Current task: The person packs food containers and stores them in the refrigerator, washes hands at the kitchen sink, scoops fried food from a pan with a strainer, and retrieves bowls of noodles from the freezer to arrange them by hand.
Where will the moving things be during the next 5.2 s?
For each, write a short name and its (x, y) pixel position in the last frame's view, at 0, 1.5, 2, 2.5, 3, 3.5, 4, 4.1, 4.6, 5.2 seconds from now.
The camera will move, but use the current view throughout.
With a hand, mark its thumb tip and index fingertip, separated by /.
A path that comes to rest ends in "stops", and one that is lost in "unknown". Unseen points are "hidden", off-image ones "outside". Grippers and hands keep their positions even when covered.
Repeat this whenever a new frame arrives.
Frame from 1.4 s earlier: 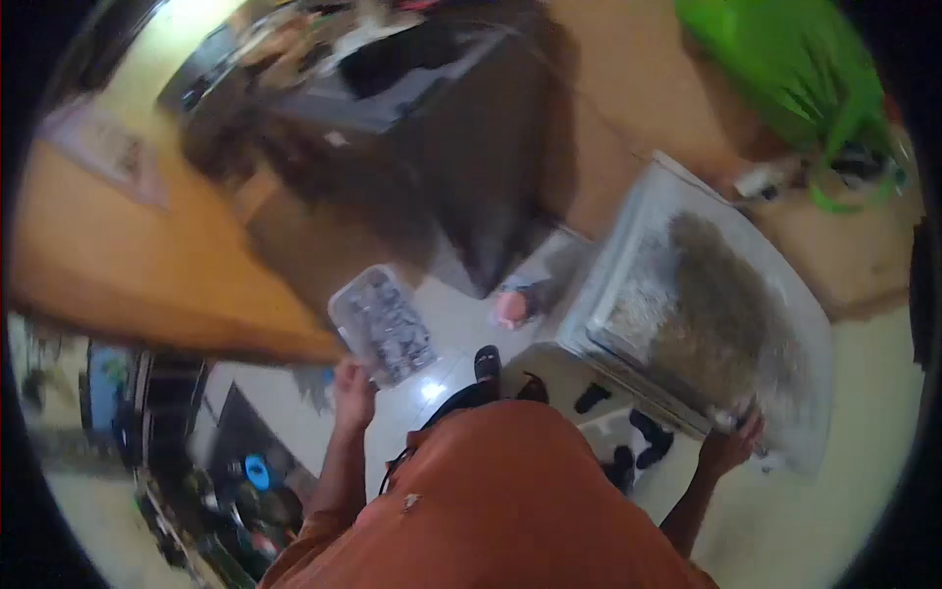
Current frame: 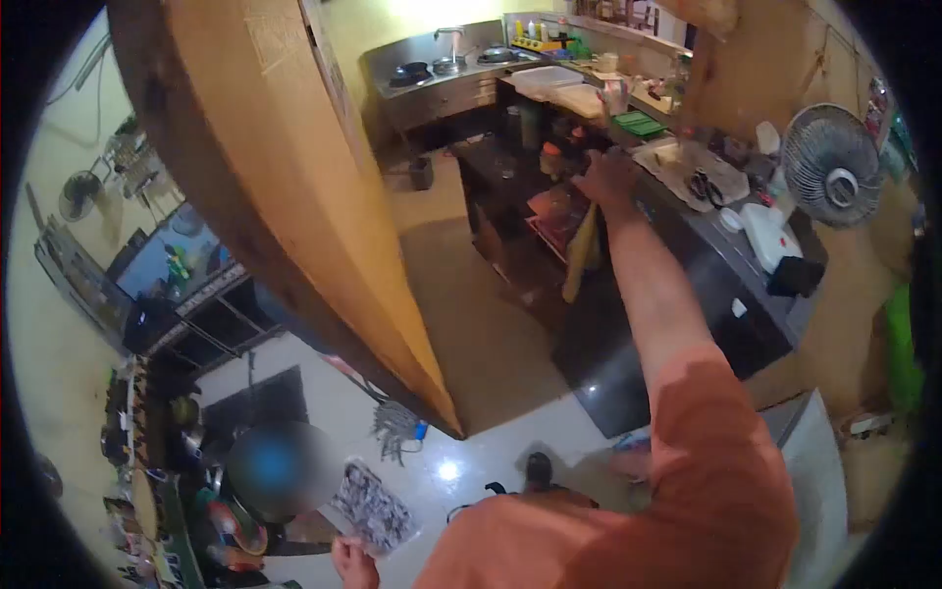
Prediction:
clear plastic food container: (369, 508) (528, 453) (648, 348) (666, 345) (655, 364) hidden hidden hidden hidden hidden
dark gray refrigerator door: (640, 317) (692, 513) (701, 514) (693, 526) (692, 508) (449, 483) (454, 512) hidden hidden hidden
left hand: (364, 521)/(363, 530) (513, 450)/(507, 453) (636, 378)/(632, 381) (663, 370)/(661, 365) (453, 480)/(447, 473) (279, 484)/(281, 481) (224, 540)/(229, 541) (217, 521)/(219, 522) (207, 476)/(210, 475) (170, 339)/(174, 342)

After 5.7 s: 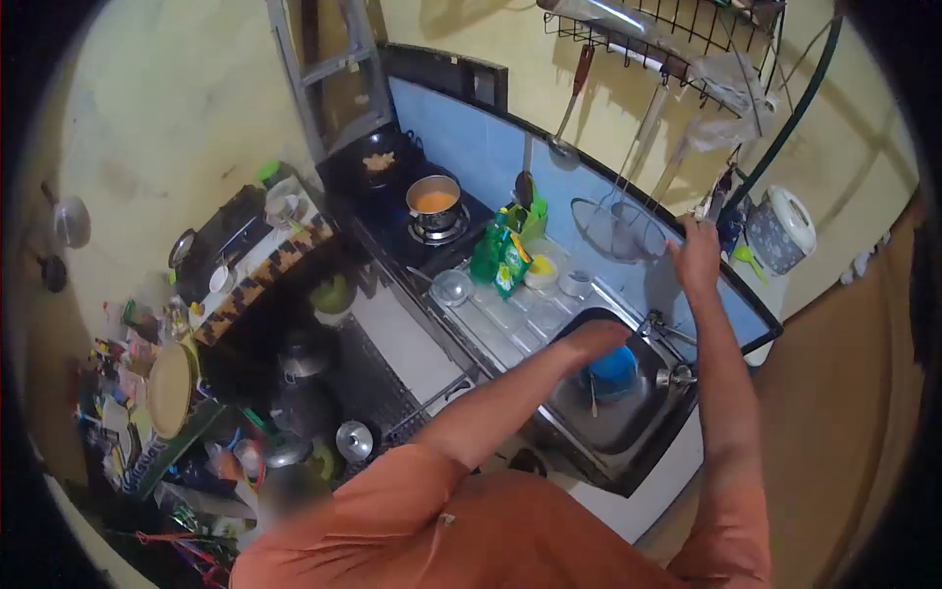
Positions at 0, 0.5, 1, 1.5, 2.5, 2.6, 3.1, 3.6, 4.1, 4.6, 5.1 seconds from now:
metal spatula with green handle: hidden hidden hidden hidden hidden hidden (279, 216) (279, 216) (284, 213) (317, 148) (357, 154)
left hand: (625, 330)/(629, 328) (680, 281)/(688, 291) (657, 295)/(665, 306) (666, 313)/(658, 303) (664, 307)/(654, 308) (648, 310)/(641, 311) (386, 361)/(396, 337) (304, 352)/(305, 340) (268, 254)/(272, 257) (276, 224)/(284, 229) (269, 220)/(272, 222)
right hand: (673, 240)/(686, 213) (682, 295)/(677, 283) (656, 293)/(656, 287) (677, 298)/(662, 294) (684, 234)/(692, 234) (683, 233)/(692, 229) (535, 414)/(547, 383) (310, 257)/(313, 239) (296, 234)/(303, 224) (342, 164)/(345, 155) (378, 163)/(383, 163)

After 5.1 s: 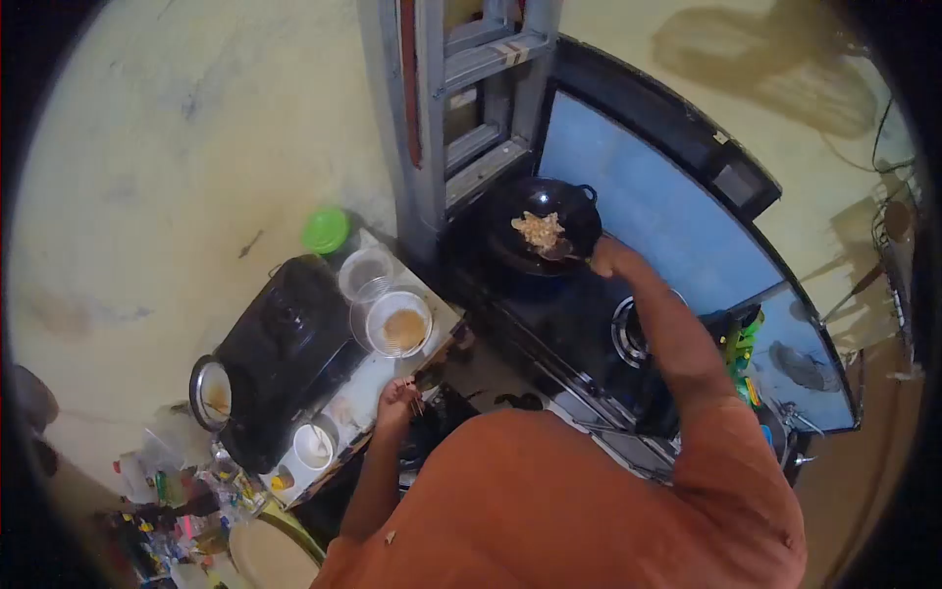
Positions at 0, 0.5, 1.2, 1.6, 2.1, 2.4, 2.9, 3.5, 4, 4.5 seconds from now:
metal spatula with green handle: (575, 256) (563, 239) (592, 228) (625, 224) (559, 256) (552, 265) stops
round wire strainer: (389, 322) (450, 243) (546, 203) (543, 195) (533, 181) (532, 181) (529, 186) (529, 195) (518, 208) (527, 202)
batch of golden fried food: (539, 230) (541, 211) (531, 211) (530, 204) (521, 189) (525, 189) (524, 193) (525, 201) (516, 213) (520, 205)
left hand: (411, 381)/(413, 377) (458, 307)/(456, 303) (543, 240)/(544, 243) (531, 241)/(532, 244) (508, 224)/(509, 230) (504, 221)/(504, 226) (493, 229)/(493, 234) (493, 238)/(497, 246) (483, 252)/(484, 259) (490, 245)/(492, 250)
right hand: (600, 267)/(602, 263) (577, 266)/(576, 268) (627, 283)/(619, 249) (638, 271)/(640, 257) (583, 281)/(574, 284) (552, 321)/(521, 324) (532, 374)/(509, 382) (489, 306)/(487, 307) (472, 287)/(463, 287) (593, 321)/(571, 324)

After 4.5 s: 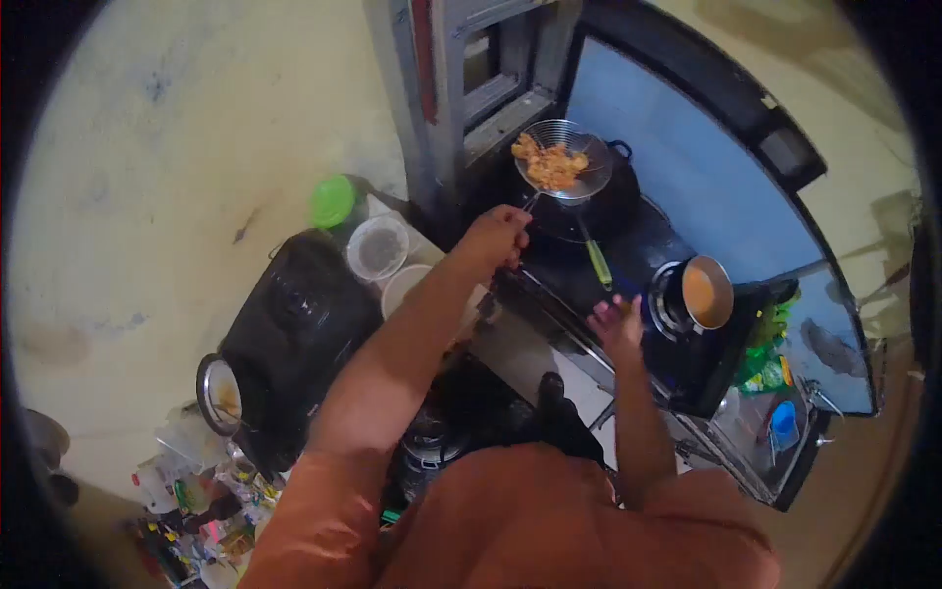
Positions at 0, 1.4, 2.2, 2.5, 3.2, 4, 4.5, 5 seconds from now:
metal spatula with green handle: (586, 236) (619, 210) (594, 231) (609, 227) (658, 209) (668, 170) (638, 211) (601, 218)
round wire strainer: (564, 161) (575, 144) (558, 150) (551, 155) (555, 157) (585, 164) (581, 163) (590, 159)
batch of golden fried food: (551, 163) (562, 147) (543, 155) (537, 158) (541, 162) (573, 168) (571, 168) (579, 165)
left hand: (526, 212)/(527, 218) (552, 190)/(553, 193) (534, 197)/(535, 201) (526, 206)/(529, 208) (539, 210)/(540, 212) (565, 219)/(562, 224) (566, 220)/(563, 226) (573, 217)/(573, 221)
right hand: (635, 295)/(611, 298) (652, 235)/(653, 228) (643, 254)/(637, 251) (661, 254)/(653, 254) (710, 257)/(702, 251) (714, 239)/(715, 217) (663, 253)/(663, 244) (608, 252)/(614, 238)

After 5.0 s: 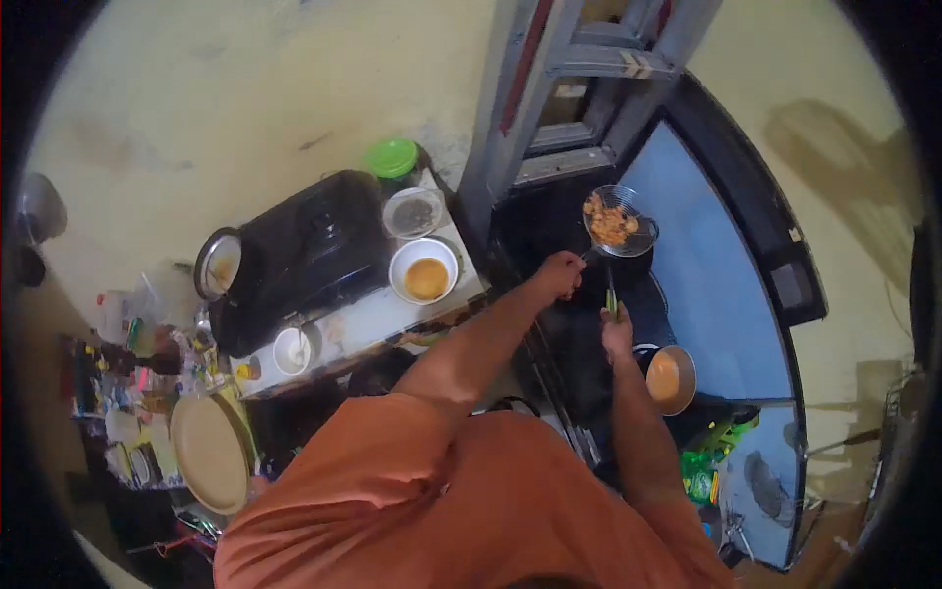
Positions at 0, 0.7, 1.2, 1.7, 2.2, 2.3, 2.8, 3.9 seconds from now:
round wire strainer: (620, 221) (566, 234) (426, 269) stops
batch of golden fried food: (609, 222) (556, 239) (424, 272) stops
left hand: (583, 259)/(581, 262) (526, 284)/(527, 290) (410, 318)/(414, 321) (380, 345)/(384, 348) (366, 495)/(367, 496) (389, 518)/(389, 518) (379, 502)/(374, 499) (385, 508)/(385, 507)
right hand: (600, 305)/(612, 297) (567, 416)/(567, 406) (515, 436)/(513, 433) (497, 369)/(502, 356) (438, 259)/(429, 245) (438, 258)/(428, 246) (434, 267)/(419, 252) (433, 269)/(432, 265)

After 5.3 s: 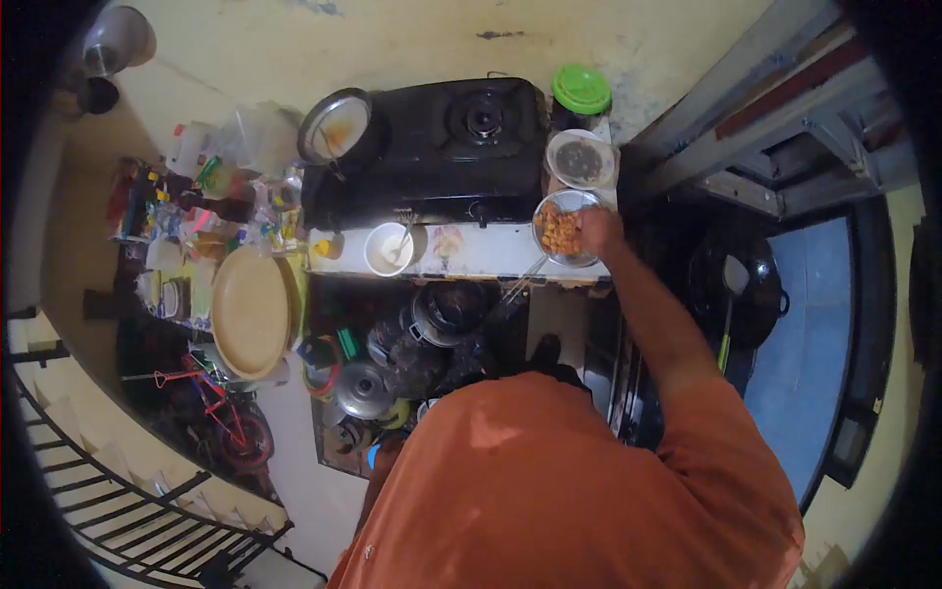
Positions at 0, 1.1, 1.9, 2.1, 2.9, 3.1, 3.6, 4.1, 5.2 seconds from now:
small piece of fried food: (578, 225) (483, 278) hidden hidden hidden hidden hidden hidden hidden
left hand: (408, 442)/(404, 434) (395, 419)/(400, 414) (390, 463)/(392, 464) (406, 471)/(405, 469) (441, 496)/(444, 497) (467, 507)/(467, 510) (478, 548)/(480, 542) outside outside
right hand: (582, 230)/(585, 223) (500, 273)/(490, 272) (313, 455)/(303, 424) (346, 351)/(349, 314) (298, 374)/(278, 357) (346, 359)/(327, 343) (344, 452)/(324, 448) (367, 462)/(364, 458) (278, 580)/(279, 573)

